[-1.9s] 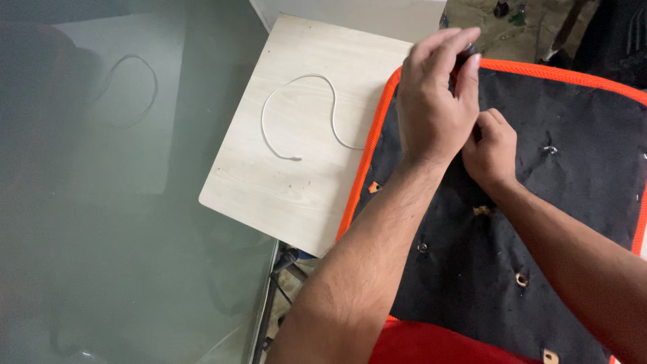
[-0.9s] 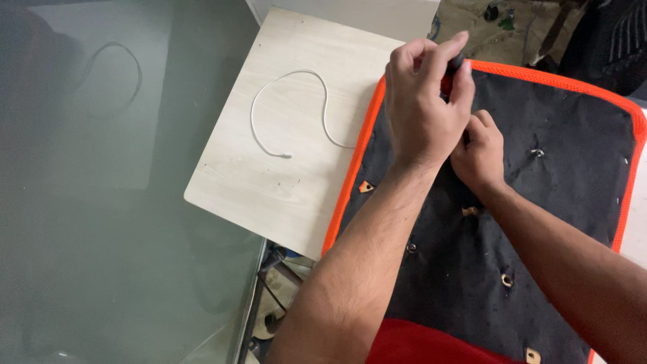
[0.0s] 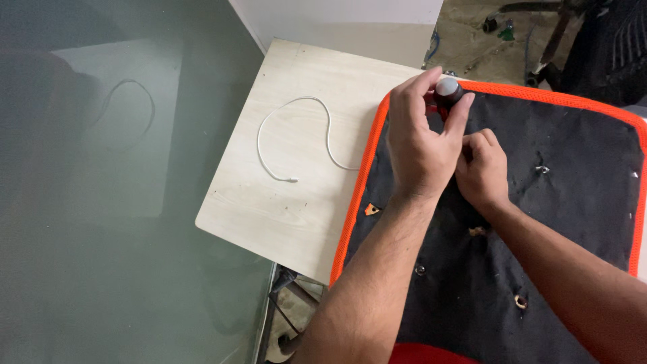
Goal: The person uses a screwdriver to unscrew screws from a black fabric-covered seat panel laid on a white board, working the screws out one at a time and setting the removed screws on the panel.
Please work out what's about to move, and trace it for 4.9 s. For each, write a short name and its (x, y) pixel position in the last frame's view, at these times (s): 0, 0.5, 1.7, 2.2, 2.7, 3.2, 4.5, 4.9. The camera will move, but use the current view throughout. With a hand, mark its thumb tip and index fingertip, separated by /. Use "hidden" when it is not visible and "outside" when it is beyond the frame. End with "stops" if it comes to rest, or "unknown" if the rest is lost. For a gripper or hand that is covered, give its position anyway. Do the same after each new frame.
screwdriver with black and red handle: (448, 103) (449, 102) (455, 93) (463, 99) (463, 98) (467, 99) (447, 94) (443, 100)
left hand: (468, 96)/(441, 76) (473, 87)/(453, 70) (475, 86)/(469, 61) (494, 94)/(473, 68) (473, 92)/(469, 59) (476, 99)/(472, 69) (467, 88)/(449, 73) (464, 95)/(438, 75)

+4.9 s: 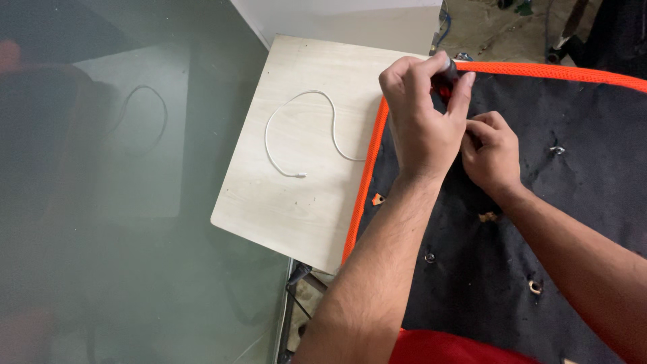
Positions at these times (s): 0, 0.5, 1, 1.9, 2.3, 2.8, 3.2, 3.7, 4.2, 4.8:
screwdriver with black and red handle: (446, 86) (444, 94) (451, 95) (470, 91) (465, 90) (460, 85) (472, 83) (463, 87) (458, 86) (453, 94)
left hand: (468, 79)/(439, 59) (463, 83)/(444, 72) (475, 82)/(448, 72) (490, 81)/(477, 57) (483, 77)/(473, 54) (488, 65)/(468, 57) (503, 66)/(481, 55) (485, 71)/(474, 57) (474, 72)/(467, 55) (466, 82)/(458, 59)
right hand: (462, 134)/(461, 126) (461, 138)/(459, 128) (461, 139)/(461, 129) (451, 133)/(463, 111) (454, 131)/(462, 113) (452, 138)/(459, 129) (460, 134)/(461, 126) (452, 139)/(455, 127) (457, 136)/(465, 130) (453, 139)/(458, 127)

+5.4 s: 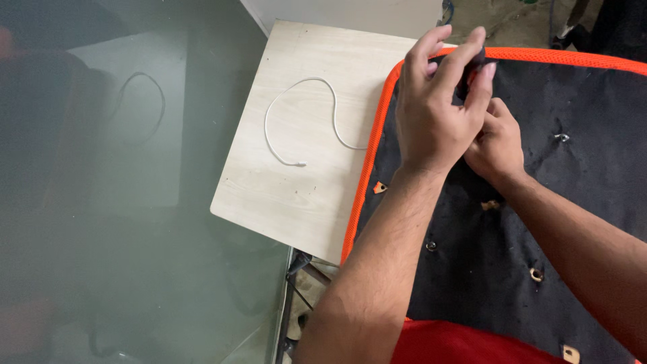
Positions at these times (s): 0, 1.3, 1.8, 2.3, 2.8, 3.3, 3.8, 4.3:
screwdriver with black and red handle: (471, 75) (468, 72) (470, 75) (463, 73) (468, 63) (467, 80) (462, 78) (451, 78)
left hand: (483, 73)/(472, 41) (469, 72)/(482, 39) (488, 62)/(478, 42) (470, 70)/(473, 39) (489, 53)/(479, 36) (484, 65)/(477, 46) (480, 64)/(476, 41) (471, 60)/(462, 39)

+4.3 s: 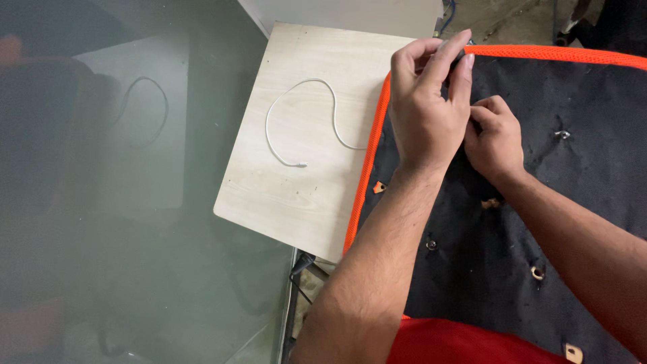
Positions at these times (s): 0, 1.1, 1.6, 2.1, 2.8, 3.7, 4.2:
screwdriver with black and red handle: (449, 77) (464, 85) (476, 79) (483, 95) (468, 85) (469, 89) (471, 98)
left hand: (470, 58)/(460, 36) (475, 65)/(481, 26) (482, 70)/(491, 33) (509, 71)/(505, 49) (490, 74)/(483, 41) (482, 80)/(478, 45) (500, 81)/(493, 56)
right hand: (464, 121)/(462, 113) (461, 119)/(463, 111) (464, 120)/(467, 107) (488, 95)/(470, 85) (458, 127)/(459, 115) stops

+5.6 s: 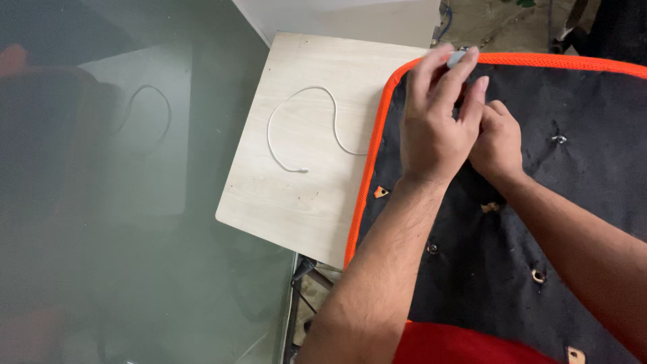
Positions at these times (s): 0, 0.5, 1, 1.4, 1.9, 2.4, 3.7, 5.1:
screwdriver with black and red handle: (461, 86) (454, 88) (474, 95) (481, 99) (490, 107) (481, 90) (481, 99) (464, 84)
left hand: (484, 84)/(473, 58) (475, 87)/(458, 65) (494, 90)/(484, 61) (489, 89)/(497, 54) (509, 100)/(502, 78) (513, 95)/(506, 65) (486, 94)/(495, 48) (481, 88)/(485, 55)

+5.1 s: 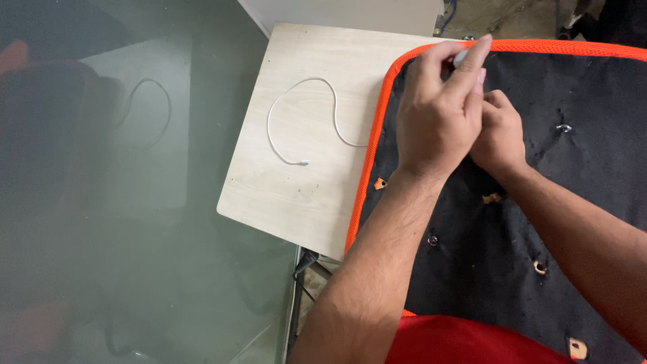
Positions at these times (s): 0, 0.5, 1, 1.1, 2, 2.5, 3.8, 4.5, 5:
screwdriver with black and red handle: (459, 72) (446, 78) (472, 83) (468, 71) (471, 83) (448, 80) (472, 77) (467, 93) (453, 81)
left hand: (476, 75)/(480, 40) (475, 74)/(475, 42) (487, 84)/(480, 51) (486, 81)/(489, 49) (497, 89)/(499, 57) (472, 80)/(472, 45) (477, 91)/(491, 44) (484, 88)/(482, 55) (479, 84)/(477, 54)

